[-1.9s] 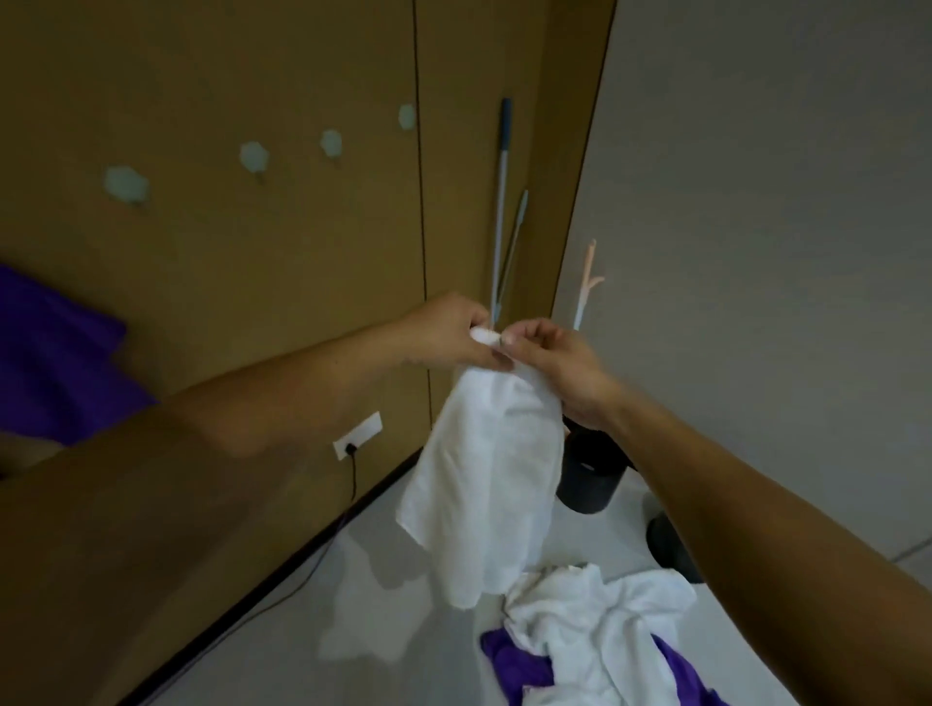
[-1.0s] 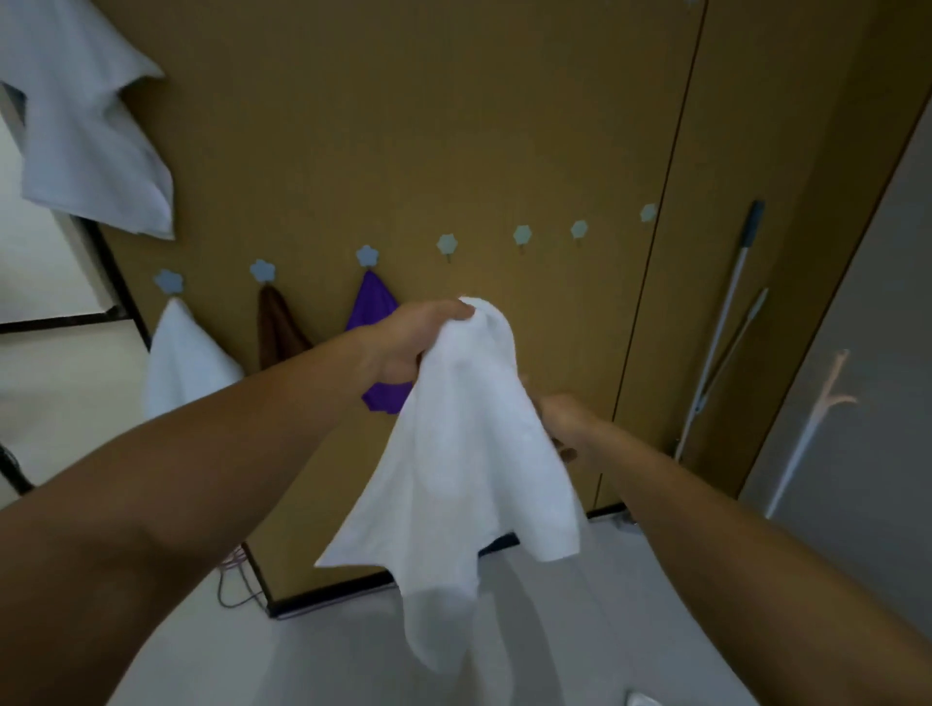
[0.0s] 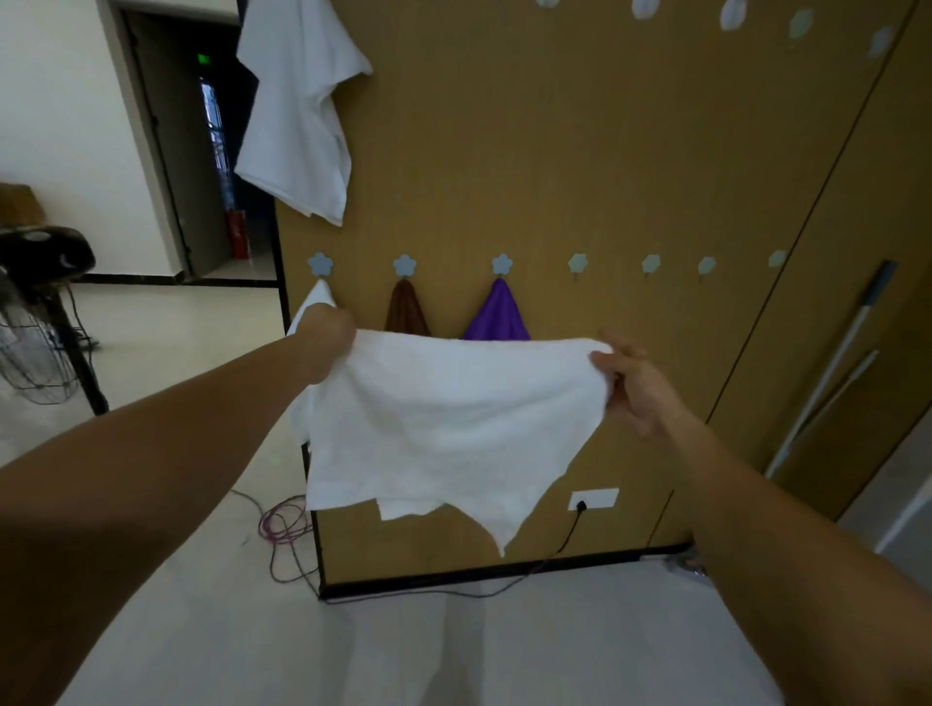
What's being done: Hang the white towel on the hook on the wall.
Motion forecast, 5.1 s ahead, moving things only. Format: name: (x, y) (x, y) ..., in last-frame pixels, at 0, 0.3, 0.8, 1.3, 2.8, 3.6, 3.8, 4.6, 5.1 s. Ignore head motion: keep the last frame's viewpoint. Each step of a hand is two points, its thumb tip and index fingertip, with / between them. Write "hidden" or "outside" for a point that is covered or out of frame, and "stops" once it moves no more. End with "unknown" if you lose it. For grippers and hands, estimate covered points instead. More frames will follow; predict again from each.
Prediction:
white towel: (454, 425) (441, 440) (448, 438) (510, 384) (393, 386) (472, 215) (446, 171) (417, 113) (425, 115)
left hand: (342, 311)/(347, 319) (346, 322)/(333, 322) (336, 321)/(333, 303) (373, 312)/(361, 290) (383, 285)/(360, 304) (450, 109)/(434, 120) (431, 29)/(424, 49) outside outside
right hand: (592, 357)/(592, 336) (566, 358)/(569, 341) (589, 348)/(592, 337) (624, 301)/(624, 290) (449, 277)/(477, 289) (479, 104)/(501, 116) (470, 34)/(480, 47) outside outside

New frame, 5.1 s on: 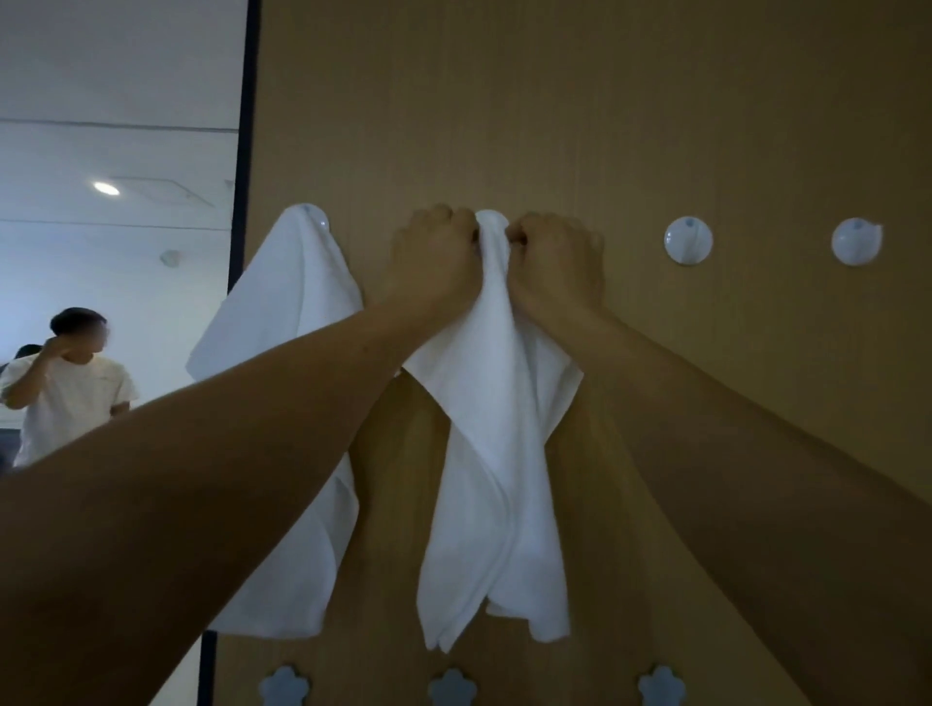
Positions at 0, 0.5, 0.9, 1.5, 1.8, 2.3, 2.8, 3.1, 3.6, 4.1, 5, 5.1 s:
white towel: (492, 429) (476, 429) (486, 433) (477, 431) (482, 427) (495, 430) (485, 469) stops
left hand: (471, 233)/(459, 235) (469, 250)/(474, 247) (476, 262)/(476, 270) (481, 247)/(477, 240) (487, 305)/(470, 285) (453, 454)/(443, 424) outside unknown
right hand: (517, 236)/(511, 236) (495, 268)/(503, 272) (497, 261)/(499, 272) (502, 255)/(491, 256) (507, 309)/(516, 296) (571, 477)/(556, 503) outside unknown

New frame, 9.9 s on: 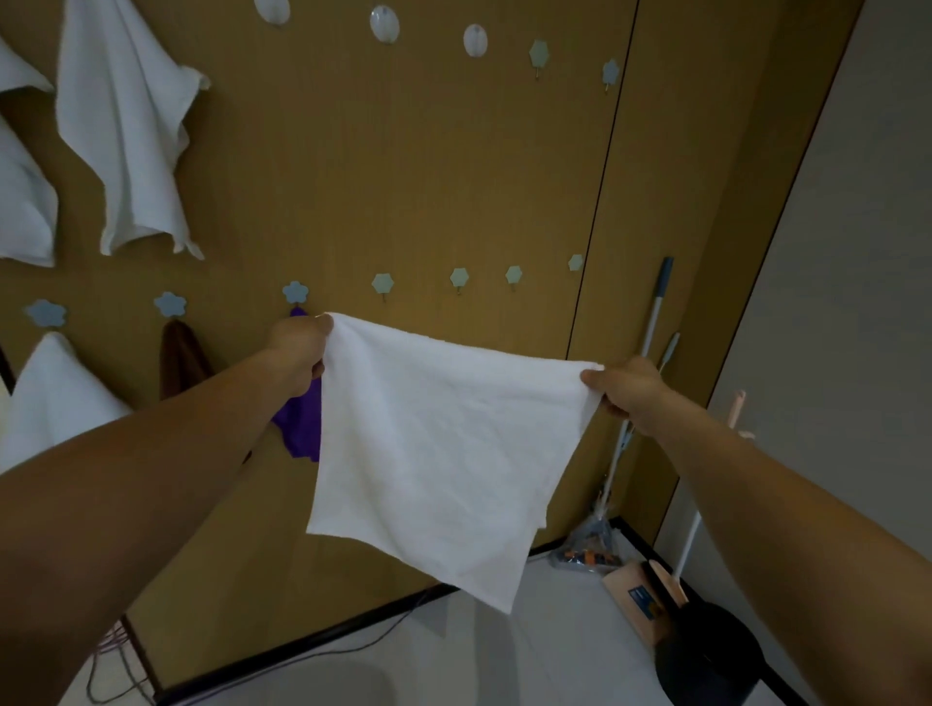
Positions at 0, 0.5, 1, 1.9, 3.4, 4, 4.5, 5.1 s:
white towel: (444, 454) (423, 469) (432, 451) (384, 430) (313, 295) (285, 178) (297, 141) (291, 154)
left hand: (329, 318)/(330, 328) (307, 330)/(301, 343) (312, 339)/(309, 351) (270, 312)/(280, 325) (278, 199)/(280, 212) (261, 39)/(248, 59) outside (262, 8)/outside
right hand: (582, 375)/(594, 387) (549, 382)/(554, 393) (554, 382)/(551, 378) (533, 340)/(526, 347) (333, 209)/(348, 213) (306, 53)/(318, 64) outside/(309, 2) (301, 25)/(314, 35)

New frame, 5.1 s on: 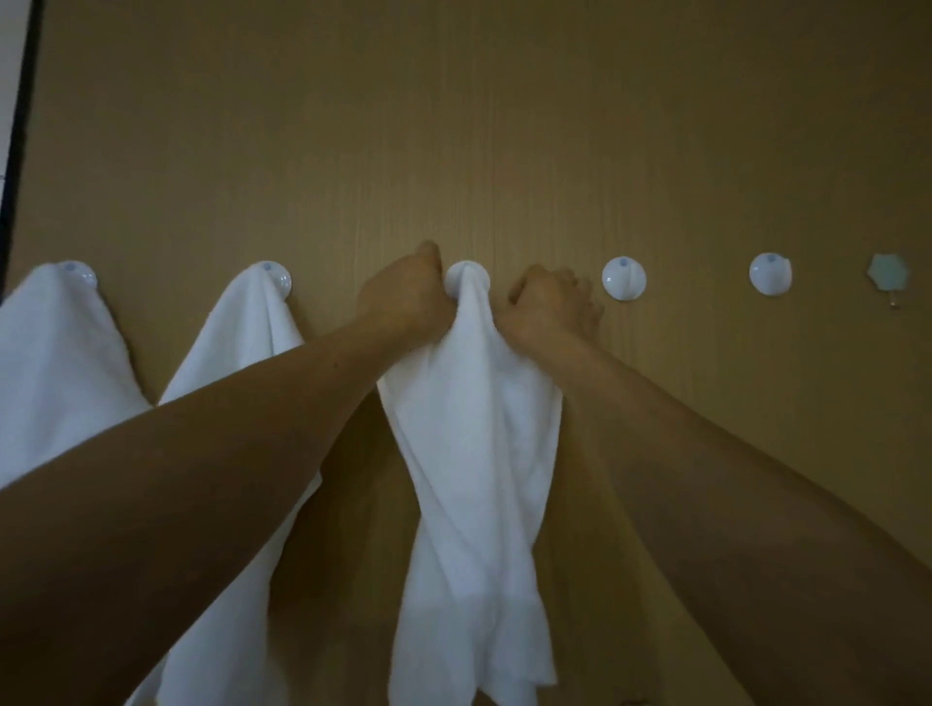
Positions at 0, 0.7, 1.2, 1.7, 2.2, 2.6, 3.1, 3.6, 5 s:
white towel: (473, 488) (445, 491) (471, 492) (462, 487) (497, 524) stops
left hand: (451, 287)/(433, 280) (445, 293)/(454, 303) (456, 326)/(442, 315) (443, 440)/(418, 398) outside unknown
right hand: (503, 298)/(518, 307) (480, 296)/(467, 300) (484, 339)/(489, 337) (506, 439)/(530, 441) outside unknown

